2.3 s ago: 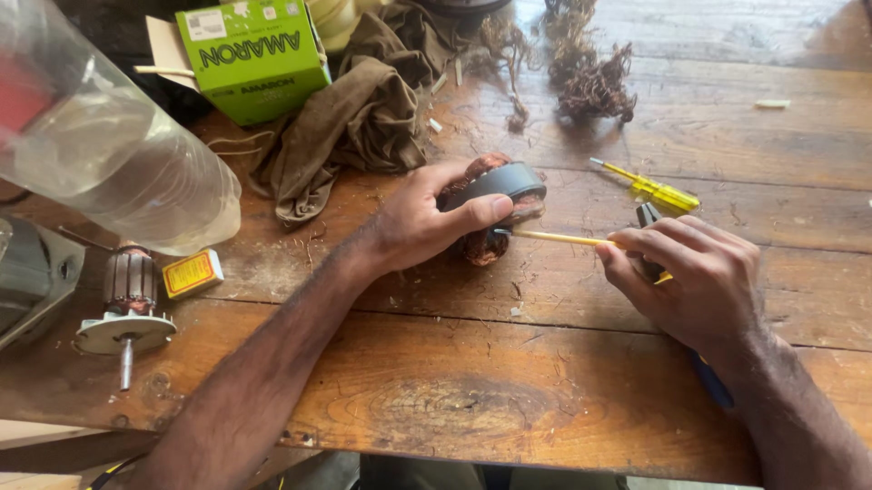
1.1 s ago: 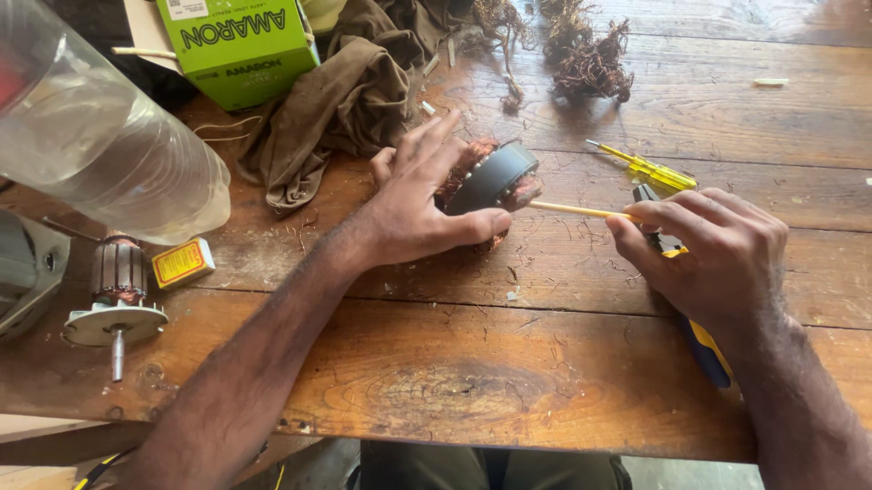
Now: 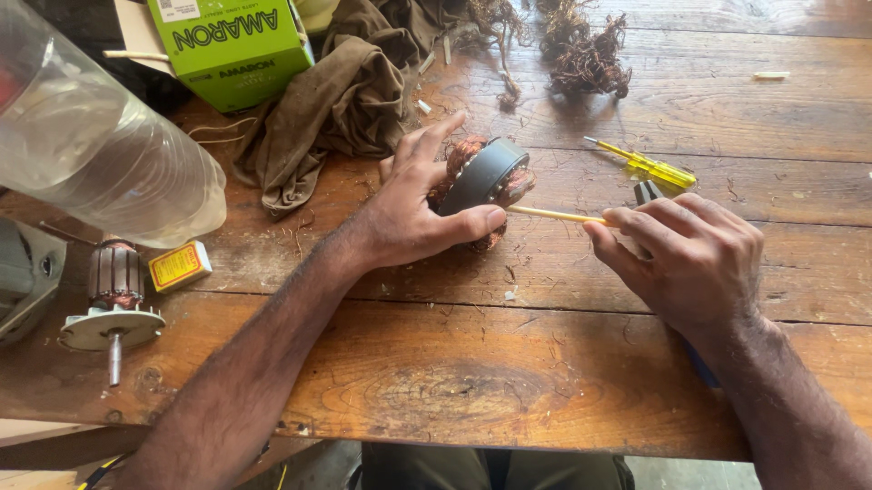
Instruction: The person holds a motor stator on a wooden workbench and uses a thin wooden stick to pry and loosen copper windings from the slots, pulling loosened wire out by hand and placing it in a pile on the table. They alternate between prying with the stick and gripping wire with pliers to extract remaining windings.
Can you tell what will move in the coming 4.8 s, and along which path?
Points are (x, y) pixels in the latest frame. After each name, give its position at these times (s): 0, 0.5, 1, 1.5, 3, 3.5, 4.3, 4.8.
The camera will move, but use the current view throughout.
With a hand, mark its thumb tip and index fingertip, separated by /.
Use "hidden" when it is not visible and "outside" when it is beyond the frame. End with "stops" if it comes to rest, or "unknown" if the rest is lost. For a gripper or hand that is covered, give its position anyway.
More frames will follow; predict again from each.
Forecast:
grey motor stator with copper windings: (484, 186) (492, 190) (515, 209) (527, 247) (606, 345) (602, 372) (629, 398) (656, 402)
long screwdriver with green handle and yellow shaft: (613, 222) (618, 226) (654, 242) (662, 288) (755, 384) (738, 410) (748, 432) (786, 455)
left hand: (483, 225)/(469, 189) (496, 228)/(481, 211) (525, 250)/(507, 214) (540, 289)/(512, 232) (626, 394)/(594, 274) (624, 425)/(592, 304) (655, 459)/(628, 369) (670, 464)/(649, 394)
right hand: (589, 228)/(610, 224) (597, 231)/(616, 228) (633, 248)/(653, 246) (642, 297)/(660, 291) (733, 386)/(756, 387) (714, 413)/(735, 409) (721, 438)/(738, 431) (755, 454)/(774, 448)

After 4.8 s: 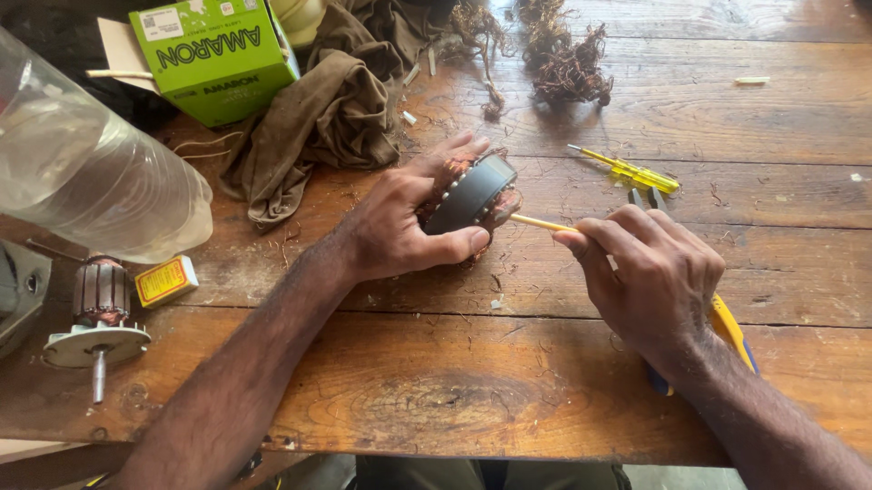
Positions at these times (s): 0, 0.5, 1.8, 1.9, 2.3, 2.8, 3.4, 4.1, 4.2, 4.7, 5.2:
grey motor stator with copper windings: (471, 197) (488, 208) (498, 195) (500, 198) (518, 210) (524, 211) (535, 216) (547, 211) (551, 212) (559, 230) (569, 249)
long screwdriver with green handle and yellow shaft: (589, 235) (603, 242) (626, 226) (631, 228) (638, 244) (650, 248) (660, 245) (685, 236) (681, 239) (686, 265) (694, 284)
left hand: (473, 241)/(479, 206) (485, 242)/(496, 186) (498, 233)/(504, 175) (500, 239)/(506, 179) (519, 251)/(526, 206) (531, 242)/(532, 198) (541, 255)/(536, 221) (551, 243)/(545, 182) (556, 243)/(548, 190) (563, 262)/(551, 227) (574, 288)/(568, 244)
right hand: (560, 235)/(583, 235) (573, 245)/(593, 244) (597, 237)/(622, 226) (597, 241)/(622, 227) (607, 255)/(635, 243) (616, 250)/(640, 246) (626, 252)/(650, 243) (648, 242)/(674, 232) (644, 246)/(676, 236) (653, 275)/(681, 261) (659, 291)/(685, 281)

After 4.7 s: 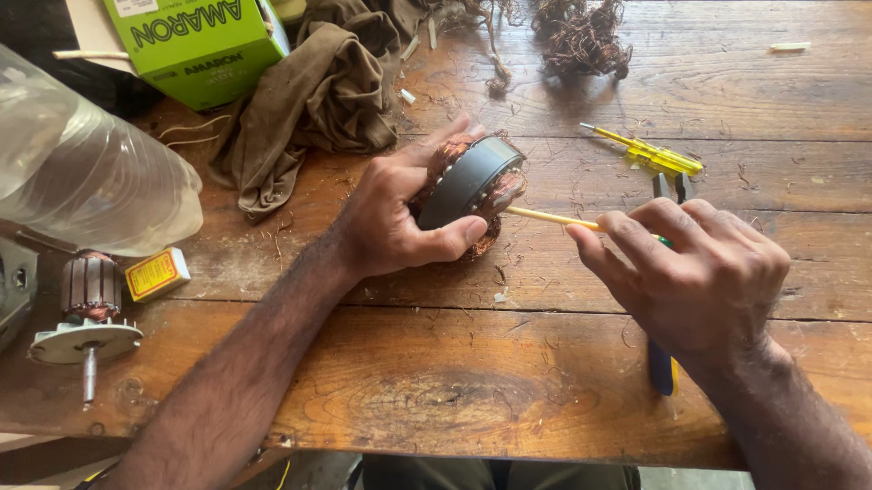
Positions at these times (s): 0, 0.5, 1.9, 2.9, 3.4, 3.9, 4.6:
grey motor stator with copper windings: (471, 189) (479, 212) (485, 207) (494, 212) (477, 210) (477, 205) (474, 200)
long screwdriver with green handle and yellow shaft: (619, 230) (626, 253) (603, 252) (653, 252) (635, 249) (639, 241) (637, 237)
left hand: (470, 227)/(468, 187) (479, 256)/(484, 206) (488, 251)/(487, 217) (512, 236)/(513, 159) (497, 234)/(491, 160) (498, 229)/(492, 152) (494, 226)/(490, 151)
right hand: (580, 242)/(615, 225) (585, 261)/(617, 248) (568, 251)/(588, 256) (598, 263)/(636, 257) (586, 262)/(622, 255) (576, 256)/(617, 244) (583, 247)/(618, 229)

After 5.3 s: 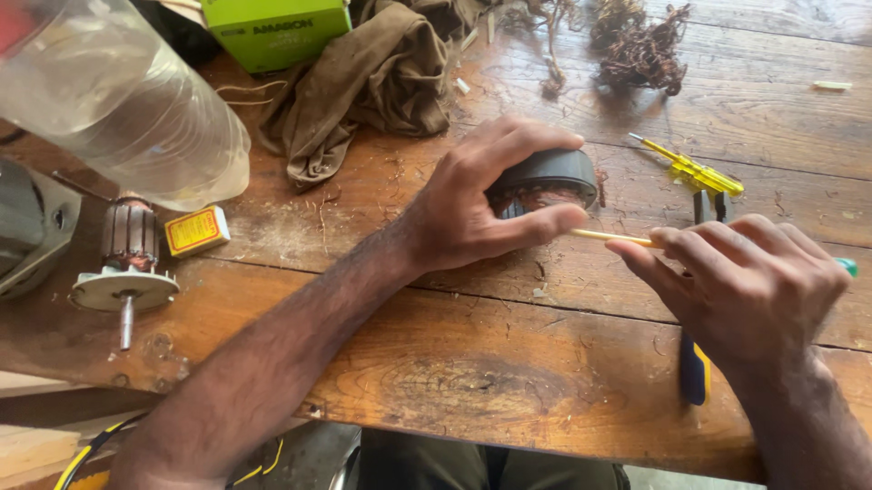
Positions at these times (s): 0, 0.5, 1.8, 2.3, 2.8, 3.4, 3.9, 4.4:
grey motor stator with copper windings: (542, 191) (537, 188) (551, 181) (547, 194) (535, 177) (542, 164) (537, 174) (532, 181)
long screwdriver with green handle and yellow shaft: (688, 248) (680, 233) (679, 220) (692, 215) (772, 172) (737, 153) (701, 156) (697, 165)
left hand: (564, 224)/(576, 148) (563, 223)/(578, 150) (576, 219)/(591, 142) (571, 225)/(585, 143) (538, 244)/(524, 240) (537, 225)/(516, 231) (531, 220)/(543, 199) (529, 231)/(527, 227)
right hand: (620, 251)/(662, 244) (624, 249)/(656, 230) (637, 242)/(668, 220) (637, 241)/(668, 219) (727, 145)/(748, 155) (731, 146)/(737, 151) (715, 165)/(721, 158) (708, 169)/(714, 162)

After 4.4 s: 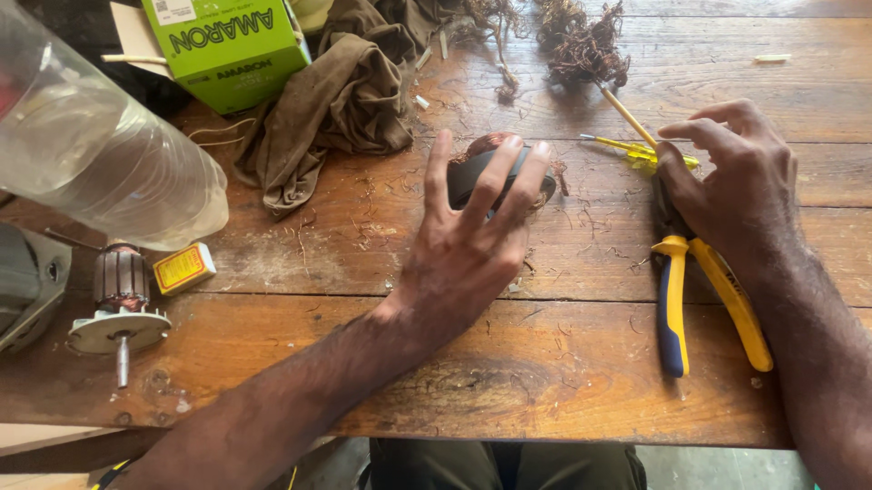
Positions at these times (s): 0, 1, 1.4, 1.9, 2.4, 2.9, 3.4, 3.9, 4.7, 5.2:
grey motor stator with copper windings: (500, 180) (482, 199) (462, 204) (473, 191) (464, 175) (470, 185) (452, 180) (438, 162) (430, 151) (430, 159)
pliers with yellow and blue handles: (689, 259) (684, 268) (689, 260) (578, 337) (502, 313) (510, 316) (537, 305) (551, 284) (559, 259) (537, 306)
left hand: (504, 227)/(501, 223) (485, 199)/(480, 147) (465, 202)/(464, 151) (480, 192)/(474, 145) (471, 178)/(461, 130) (484, 190)/(467, 146) (461, 180)/(445, 135) (435, 145)/(428, 121) (415, 126)/(409, 112) (420, 140)/(415, 117)
right hand: (664, 149)/(669, 141) (644, 352)/(696, 338) (703, 333)/(714, 313) (581, 461)/(546, 388) (507, 406)/(467, 356) (499, 406)/(487, 359) (533, 402)/(537, 372) (544, 383)/(541, 352) (558, 343)/(543, 331) (554, 410)/(503, 354)

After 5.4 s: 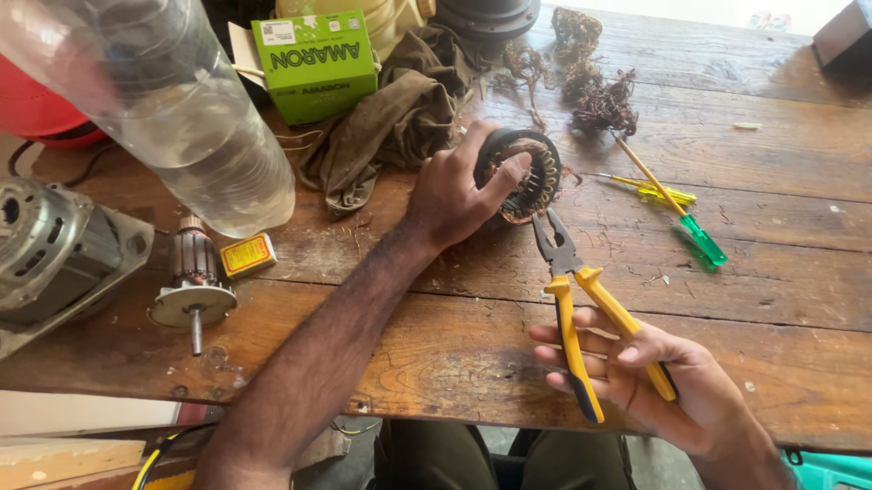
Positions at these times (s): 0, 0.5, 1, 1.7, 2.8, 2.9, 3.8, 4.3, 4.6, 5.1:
grey motor stator with copper windings: (518, 176) (517, 175) (505, 165) (505, 169) (509, 168) (509, 166) (528, 192) (555, 199) (557, 190) (571, 200)
pliers with yellow and blue handles: (580, 294) (578, 287) (575, 268) (571, 295) (562, 282) (558, 284) (652, 307) (663, 285) stops
left hand: (520, 156)/(505, 138) (516, 157)/(508, 141) (500, 140)/(493, 140) (497, 144)/(485, 137) (501, 143)/(494, 141) (503, 140)/(494, 138) (533, 186)/(523, 139) (562, 214)/(566, 153) (569, 206)/(569, 145) (589, 217)/(596, 153)
right hand: (625, 355)/(575, 322) (608, 342)/(611, 332) (585, 320)/(594, 289) (605, 361)/(565, 327) (562, 338)/(571, 319) (564, 340)/(578, 304) (669, 358)/(667, 334) (595, 283)/(597, 260) (562, 246)/(558, 225) (564, 260)/(571, 234)

